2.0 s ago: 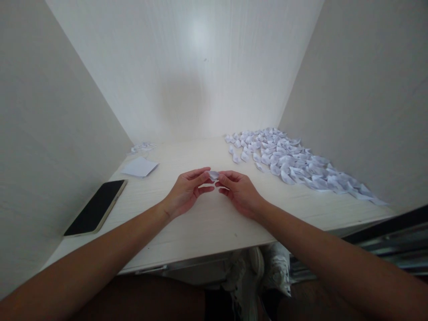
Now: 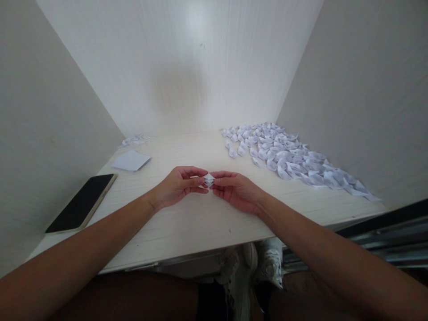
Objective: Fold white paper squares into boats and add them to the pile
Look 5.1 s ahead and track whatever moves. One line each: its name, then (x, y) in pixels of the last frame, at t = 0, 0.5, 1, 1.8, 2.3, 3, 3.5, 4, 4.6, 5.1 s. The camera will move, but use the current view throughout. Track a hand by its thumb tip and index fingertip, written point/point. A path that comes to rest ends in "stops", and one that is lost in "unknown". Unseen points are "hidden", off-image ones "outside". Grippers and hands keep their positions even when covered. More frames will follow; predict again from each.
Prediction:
folded white paper boat: (209, 179) (208, 183) (209, 181) (207, 178) (205, 175) (204, 170) (198, 169) (213, 182) (208, 173) (208, 172)
left hand: (205, 179)/(208, 174) (206, 184)/(205, 179) (209, 182)/(208, 180) (210, 176)/(205, 173) (204, 173)/(196, 184) (202, 173)/(198, 185) (201, 171)/(197, 185) (210, 186)/(210, 182) (208, 177)/(209, 177) (206, 174)/(207, 175)
right hand: (213, 182)/(211, 174) (208, 185)/(210, 181) (210, 183)/(212, 179) (206, 175)/(204, 179) (206, 172)/(205, 176) (206, 171)/(203, 166) (203, 171)/(199, 168) (218, 175)/(214, 176) (213, 176)/(208, 177) (211, 175)/(209, 176)

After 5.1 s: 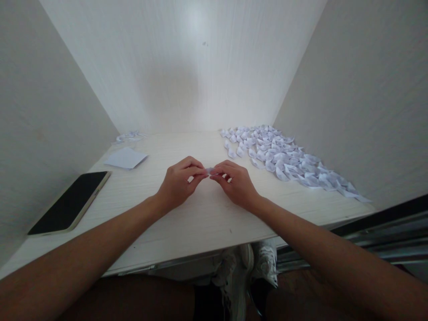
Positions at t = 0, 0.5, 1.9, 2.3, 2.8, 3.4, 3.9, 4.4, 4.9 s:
left hand: (208, 173)/(208, 174) (209, 174)/(210, 173) (210, 177)/(211, 176) (209, 176)/(211, 177) (204, 172)/(204, 160) (205, 177)/(209, 175) (205, 178)/(210, 178) (164, 154)/(163, 151) (147, 160)/(131, 149)
right hand: (212, 174)/(210, 176) (217, 172)/(210, 177) (213, 175)/(211, 177) (214, 176)/(211, 178) (220, 173)/(218, 174) (226, 136)/(227, 138) (225, 137)/(226, 136) (151, 250)/(171, 240) (165, 247)/(181, 242)

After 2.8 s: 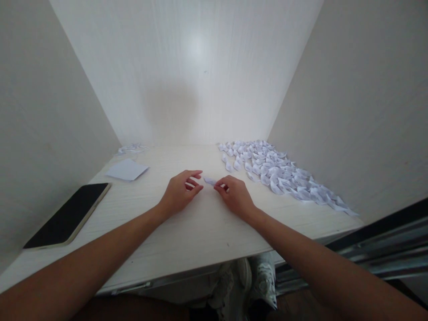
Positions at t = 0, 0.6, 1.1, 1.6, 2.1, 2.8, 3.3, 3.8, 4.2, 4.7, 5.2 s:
white paper square: (128, 169) (128, 169) (128, 169) (128, 169) (134, 168) (131, 158) (198, 172) (197, 174) (209, 187) (199, 175) (196, 177)
left hand: (202, 185)/(203, 173) (203, 189)/(207, 188) (203, 191)/(207, 190) (165, 167)/(163, 163) (147, 172)/(131, 161) (138, 150)/(137, 151) (190, 167)/(184, 166) (187, 180)/(188, 158) (194, 195)/(206, 174) (201, 181)/(202, 180) (198, 173)/(196, 171)
right hand: (217, 186)/(215, 187) (224, 150)/(224, 151) (222, 151)/(223, 150) (149, 264)/(168, 254) (163, 262)/(178, 256) (165, 251)/(178, 250) (204, 177)/(205, 175) (212, 172)/(213, 172) (215, 170)/(218, 170) (208, 180)/(211, 172) (204, 178)/(207, 179)

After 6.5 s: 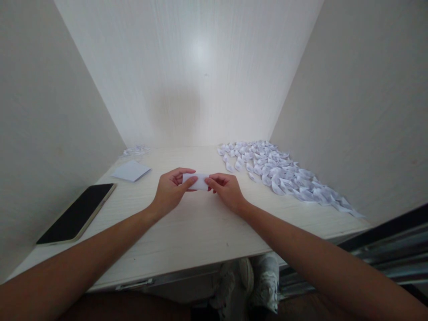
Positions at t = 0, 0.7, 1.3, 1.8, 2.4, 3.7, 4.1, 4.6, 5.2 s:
white paper square: (196, 182) (201, 189) (204, 189) (204, 191) (203, 190) stops
left hand: (199, 178)/(195, 173) (202, 184)/(204, 177) (202, 184)/(201, 177) (203, 184)/(202, 179) (203, 183)/(200, 177) (202, 181)/(198, 177) (201, 181)/(199, 176) (203, 182)/(201, 184) (202, 182)/(201, 185)

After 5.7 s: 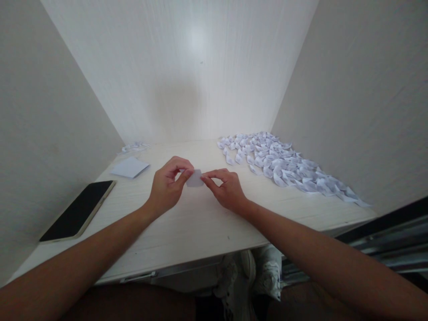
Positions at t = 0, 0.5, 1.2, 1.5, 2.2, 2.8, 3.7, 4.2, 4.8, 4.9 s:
white paper square: (195, 178) (192, 184) (191, 174) (205, 179) (197, 171) (203, 167) (204, 171) stops
left hand: (195, 170)/(194, 174) (202, 179)/(201, 181) (189, 161)/(189, 165) (199, 173)/(197, 177) (193, 168)/(190, 167) (198, 177)/(199, 173) (199, 174)/(196, 166) (200, 173)/(197, 167) stops
right hand: (201, 177)/(199, 179) (199, 182)/(198, 185) (199, 174)/(201, 172) (209, 167)/(210, 173) (209, 179)/(198, 174) (207, 176)/(204, 172) (204, 174)/(209, 178) (206, 171)/(212, 177) (206, 170)/(214, 177) (207, 171)/(215, 174)

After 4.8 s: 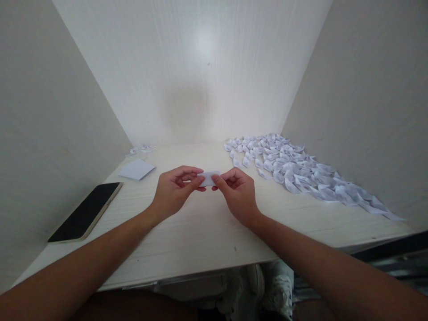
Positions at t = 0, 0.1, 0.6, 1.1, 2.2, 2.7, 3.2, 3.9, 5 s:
white paper square: (209, 179) (209, 179) (208, 181) (207, 181) (206, 183) (209, 178) (208, 179) (210, 178) (206, 188)
left hand: (206, 178)/(203, 173) (206, 178)/(204, 173) (207, 179)/(204, 174) (206, 178)/(203, 173) (205, 179)/(204, 176) (209, 182)/(202, 175) (207, 181)/(200, 176) (207, 180)/(194, 170) (208, 181)/(203, 186)
right hand: (212, 175)/(220, 182) (212, 175)/(221, 179) (213, 177)/(213, 173) (212, 178)/(214, 176) (208, 180)/(207, 180) (212, 174)/(214, 180) (212, 174)/(213, 181) (215, 174)/(215, 181) (208, 184)/(210, 191)

